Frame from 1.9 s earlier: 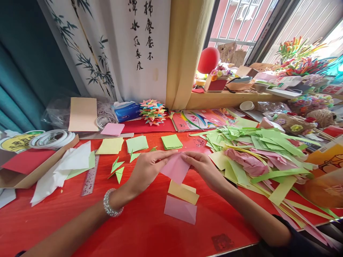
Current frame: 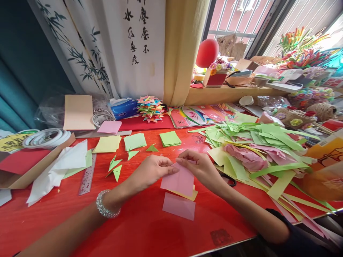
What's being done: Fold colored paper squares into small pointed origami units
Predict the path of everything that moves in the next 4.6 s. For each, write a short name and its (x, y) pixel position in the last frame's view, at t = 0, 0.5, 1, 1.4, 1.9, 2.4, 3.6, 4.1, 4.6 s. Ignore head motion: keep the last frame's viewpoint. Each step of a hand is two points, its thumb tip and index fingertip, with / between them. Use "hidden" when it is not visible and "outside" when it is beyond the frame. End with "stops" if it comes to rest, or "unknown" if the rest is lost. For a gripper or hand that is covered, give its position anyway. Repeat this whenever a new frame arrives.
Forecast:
pink paper square: (179, 178) (179, 181) (176, 167) (176, 170) (174, 172) (174, 173) (174, 181) (178, 156) (178, 159)
left hand: (180, 168)/(176, 174) (179, 166)/(178, 176) (174, 156)/(175, 163) (175, 158)/(175, 166) (175, 161)/(172, 169) (172, 164)/(172, 167) (175, 161)/(174, 166) (169, 150)/(167, 151) (172, 151)/(177, 154)
right hand: (179, 159)/(181, 166) (178, 162)/(180, 168) (185, 155)/(175, 147) (181, 156)/(175, 149) (177, 163)/(174, 166) (177, 165)/(176, 167) (173, 170)/(176, 173) (183, 149)/(175, 150) (185, 150)/(175, 158)

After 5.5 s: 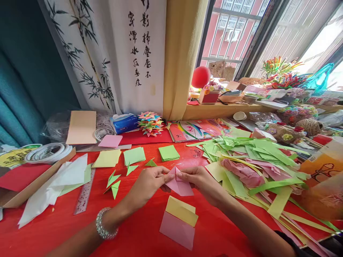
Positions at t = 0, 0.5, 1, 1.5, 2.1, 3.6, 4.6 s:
pink paper square: (179, 183) (179, 186) (176, 193) (167, 157) (175, 169) (174, 180) (177, 181)
left hand: (175, 175)/(176, 179) (176, 177)/(174, 184) (175, 176)/(174, 183) (158, 156)/(157, 160) (178, 177)/(179, 178) (170, 170)/(174, 165) (169, 168)/(174, 164)
right hand: (178, 173)/(172, 180) (177, 176)/(179, 184) (172, 184)/(174, 190) (176, 176)/(171, 169) (177, 172)/(179, 180) (178, 171)/(173, 170) (180, 169)/(179, 170)

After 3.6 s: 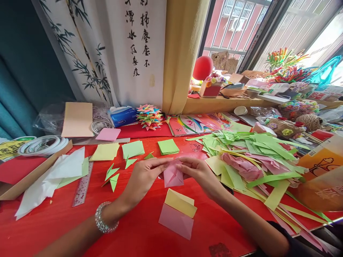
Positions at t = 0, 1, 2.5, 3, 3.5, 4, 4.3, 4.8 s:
pink paper square: (174, 173) (177, 174) (175, 181) (172, 177) (173, 169) (174, 168) (173, 169) (175, 172)
left hand: (169, 164)/(174, 159) (169, 161)/(173, 158) (173, 167)/(174, 172) (173, 167)/(169, 176) (173, 167)/(173, 172) (173, 169)/(177, 166) (173, 170)/(173, 171) (173, 166)/(173, 173)
right hand: (177, 165)/(172, 164) (180, 162)/(179, 164) (175, 167)/(174, 174) (171, 172)/(173, 179) (175, 165)/(175, 174) (178, 162)/(176, 171) (173, 168)/(172, 174) (172, 170)/(173, 177)

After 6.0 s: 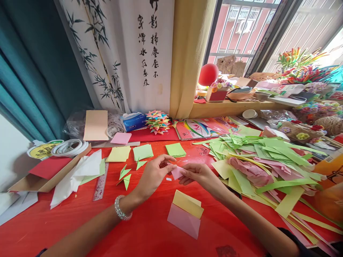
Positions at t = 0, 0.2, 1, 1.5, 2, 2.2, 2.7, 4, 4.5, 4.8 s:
pink paper square: (177, 172) (177, 170) (178, 166) (180, 179) (179, 173) (177, 176) (178, 170) (181, 169) stops
left hand: (177, 164)/(177, 161) (179, 166)/(178, 165) (180, 166)/(177, 171) (181, 171)/(182, 173) (181, 168)/(179, 172) (180, 169)/(178, 175) (181, 169)/(178, 173) (179, 169)/(183, 162) (177, 168)/(181, 167) (181, 170)/(183, 169)
right hand: (182, 169)/(178, 171) (182, 168)/(178, 175) (183, 167)/(181, 178) (184, 167)/(183, 172) (187, 164)/(187, 169) (183, 169)/(184, 173) (184, 167)/(184, 171) (188, 165)/(187, 164) (187, 166)/(186, 166) (185, 166)/(186, 169)

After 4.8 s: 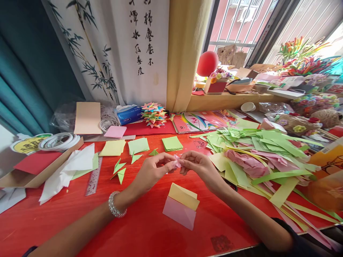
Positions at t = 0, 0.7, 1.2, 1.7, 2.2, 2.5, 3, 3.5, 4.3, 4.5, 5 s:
pink paper square: (176, 163) (177, 163) (174, 167) (175, 166) (176, 166) (175, 164) (173, 163) (174, 166) (173, 166) (170, 168) (178, 165)
left hand: (177, 163)/(178, 162) (176, 162)/(175, 156) (177, 165)/(175, 174) (178, 163)/(173, 175) (179, 166)/(180, 172) (178, 164)/(175, 172) (176, 164)/(173, 171) (178, 166)/(176, 172) (175, 157)/(172, 164) (172, 162)/(165, 168) (174, 165)/(182, 157)
right hand: (180, 159)/(181, 162) (179, 159)/(178, 167) (178, 161)/(179, 169) (178, 160)/(178, 166) (178, 161)/(178, 166) (179, 158)/(179, 169) (182, 157)/(180, 167) (179, 161)/(178, 166) (173, 166)/(174, 176) (173, 169)/(172, 179) (179, 163)/(176, 173)

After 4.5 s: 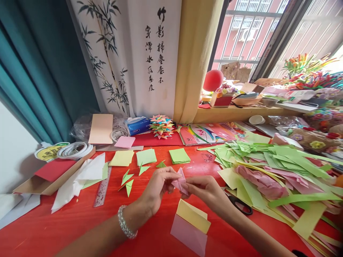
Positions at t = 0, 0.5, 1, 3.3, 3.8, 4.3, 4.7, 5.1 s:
pink paper square: (181, 183) (188, 180) (184, 174) (176, 170) (176, 170) (176, 170) (176, 170) hidden
pink paper square: (189, 235) (189, 235) (189, 235) (189, 235) (189, 235) (191, 236) (168, 169) (166, 175)
left hand: (183, 176)/(175, 183) (185, 179)/(192, 171) (187, 173)/(188, 174) (159, 162)/(161, 162) (164, 198)/(165, 194) (189, 238)/(186, 234) (171, 185)/(173, 187) (166, 175)/(163, 163)
right hand: (183, 184)/(183, 195) (190, 178)/(187, 188) (188, 177)/(183, 179) unknown

